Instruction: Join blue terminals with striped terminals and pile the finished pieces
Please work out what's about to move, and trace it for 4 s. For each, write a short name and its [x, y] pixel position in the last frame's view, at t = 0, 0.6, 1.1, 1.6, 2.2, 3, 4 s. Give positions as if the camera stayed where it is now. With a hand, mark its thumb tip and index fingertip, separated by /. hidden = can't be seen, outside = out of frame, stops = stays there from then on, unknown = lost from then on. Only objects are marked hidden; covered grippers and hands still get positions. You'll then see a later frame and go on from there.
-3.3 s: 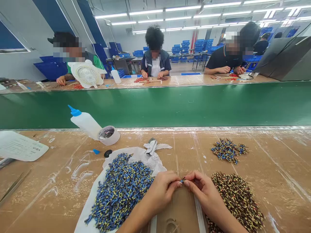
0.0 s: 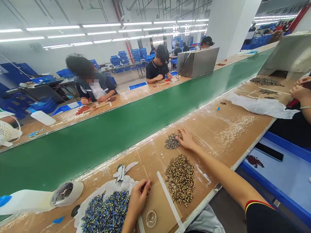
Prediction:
small pile of joined blue and striped terminals: [173, 141] [169, 137] [155, 125] [166, 126] stops
left hand: [152, 182]/[153, 184] [151, 179]/[153, 182] [149, 179]/[151, 183] [149, 180]/[151, 189] [126, 214]/[127, 206] [132, 210]/[119, 200] [137, 185]/[127, 174]
right hand: [177, 137]/[179, 129] [163, 145]/[169, 127] [151, 128]/[158, 118] [166, 122]/[169, 115] [188, 138]/[189, 131] [189, 141]/[191, 134] [181, 132]/[193, 129]

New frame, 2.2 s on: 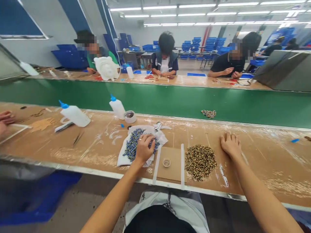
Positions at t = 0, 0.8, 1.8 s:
left hand: [155, 141]/[156, 139] [155, 144]/[151, 134] [164, 135]/[161, 125]
right hand: [223, 136]/[228, 133] [222, 140]/[228, 136] [218, 129]/[233, 134]

